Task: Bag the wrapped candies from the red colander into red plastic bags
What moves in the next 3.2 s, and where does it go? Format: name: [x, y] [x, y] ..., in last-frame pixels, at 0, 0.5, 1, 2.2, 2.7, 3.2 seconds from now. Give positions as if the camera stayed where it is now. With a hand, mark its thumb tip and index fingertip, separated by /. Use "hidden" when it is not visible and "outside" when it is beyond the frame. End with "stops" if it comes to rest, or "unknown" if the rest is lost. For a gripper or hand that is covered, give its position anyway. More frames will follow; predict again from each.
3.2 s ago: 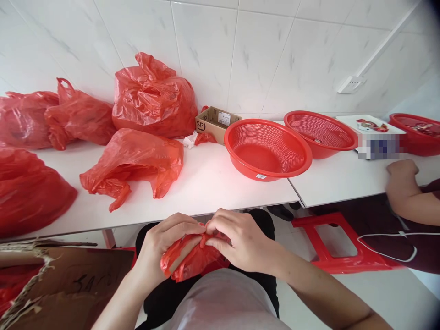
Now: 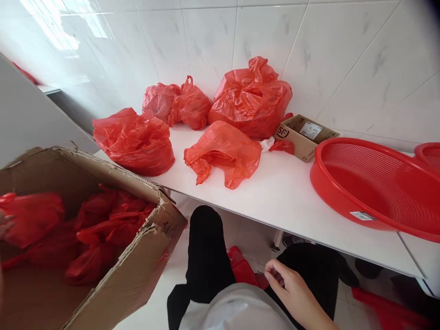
red plastic colander: [382, 188] [382, 188] [382, 188] [368, 182] [435, 187] outside
red plastic colander: [430, 158] [430, 158] [430, 158] outside hidden [436, 276]
bunch of red wrapped candies: hidden hidden hidden outside outside [400, 273]
right hand: [267, 272]/[270, 282] [262, 272]/[263, 281] [275, 278]/[262, 267] outside unknown

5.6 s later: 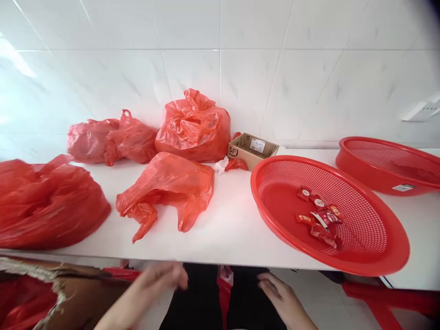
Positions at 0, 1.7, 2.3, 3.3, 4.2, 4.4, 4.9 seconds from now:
thin red plastic bag: hidden [207, 230] [222, 263] [213, 249] [219, 237] [215, 235] [214, 235]
left hand: [179, 269]/[178, 279] [175, 215]/[175, 212] [208, 233]/[205, 232] unknown
right hand: [259, 281]/[257, 283] [286, 252]/[276, 247] [293, 280]/[285, 280] [249, 267]/[237, 241] [230, 240]/[227, 224] [240, 217]/[233, 211] [240, 234]/[231, 215]

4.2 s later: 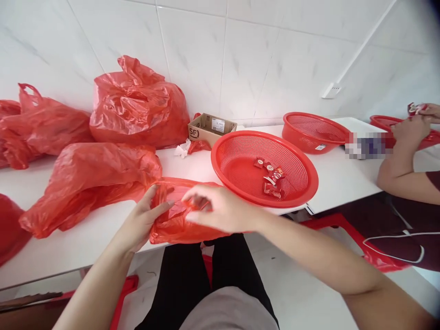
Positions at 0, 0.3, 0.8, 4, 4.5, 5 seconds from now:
thin red plastic bag: [182, 213] [184, 215] [178, 214] [198, 226] [192, 231] [196, 226]
bunch of red wrapped candies: [272, 180] [272, 180] [272, 180] [191, 217] stops
red wrapped candy with white logo: hidden hidden hidden [251, 162] [238, 163] [223, 165]
red and orange wrapped candy: hidden hidden hidden [270, 171] [259, 165] [251, 161]
left hand: [176, 197]/[165, 180] [151, 217]/[161, 205] [161, 225]/[153, 211] [170, 219]/[159, 188] [164, 228]/[154, 195] [168, 219]/[157, 191]
right hand: [191, 210]/[187, 198] [207, 193]/[200, 191] [202, 204]/[192, 190] [193, 189]/[192, 184] unknown

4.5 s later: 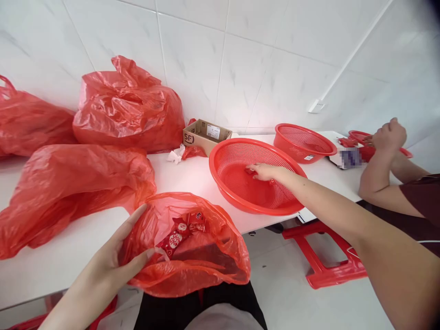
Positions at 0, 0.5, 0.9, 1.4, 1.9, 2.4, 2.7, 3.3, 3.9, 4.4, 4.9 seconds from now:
thin red plastic bag: [186, 246] [190, 240] [187, 240] [186, 241] [186, 241] [183, 246] [180, 234] [162, 239] [161, 271] [154, 244] [143, 248]
bunch of red wrapped candies: [180, 233] [182, 230] [177, 237] [178, 235] [175, 239] [178, 243] [179, 236] hidden hidden hidden hidden
red wrapped candy with white logo: [236, 173] [221, 175] [188, 222] [189, 221] [185, 224] [189, 233] [193, 242] hidden hidden hidden hidden
red and orange wrapped candy: [256, 175] [247, 170] [242, 167] [255, 175] [241, 199] [218, 241] hidden hidden hidden hidden hidden
left hand: [155, 244]/[144, 205] [160, 234]/[148, 200] [149, 244]/[141, 204] [148, 244]/[140, 204] [146, 246]/[140, 205] [115, 259]/[133, 248] [110, 221]/[112, 217] [42, 162]/[43, 154] [163, 167]/[171, 111] [173, 142]/[186, 151] [172, 168]/[160, 192]

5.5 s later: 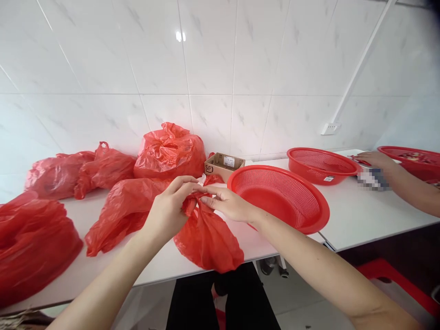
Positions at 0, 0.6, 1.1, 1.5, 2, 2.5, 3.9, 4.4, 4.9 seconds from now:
thin red plastic bag: [208, 235] [204, 216] [201, 251] [206, 242] [206, 241] [205, 236] [205, 242] [200, 236] [207, 244]
left hand: [185, 201]/[201, 192] [177, 250]/[187, 249] [191, 226]/[195, 211] [184, 233]/[187, 215] [183, 243]/[188, 222] [193, 231]/[202, 217] [193, 239]/[196, 225] [178, 226]/[182, 216] [196, 218]/[200, 226]
right hand: [200, 197]/[193, 195] [215, 174]/[223, 182] [208, 218]/[207, 219] [209, 203]/[210, 206] [213, 209]/[210, 211] [217, 213]/[213, 213] [216, 219]/[211, 224] [210, 203]/[209, 212] [204, 203]/[204, 198]

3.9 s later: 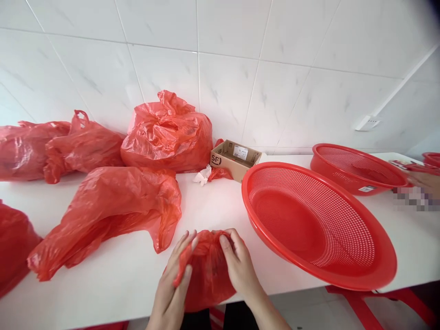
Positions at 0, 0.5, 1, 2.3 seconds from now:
thin red plastic bag: [206, 270] [202, 276] [213, 297] [218, 296]
left hand: [189, 264]/[195, 240] [167, 259]/[176, 234] [197, 248]/[203, 257] [202, 259]/[207, 250]
right hand: [224, 236]/[216, 241] [219, 219]/[216, 231] [211, 223]/[211, 213] [212, 269]/[211, 258]

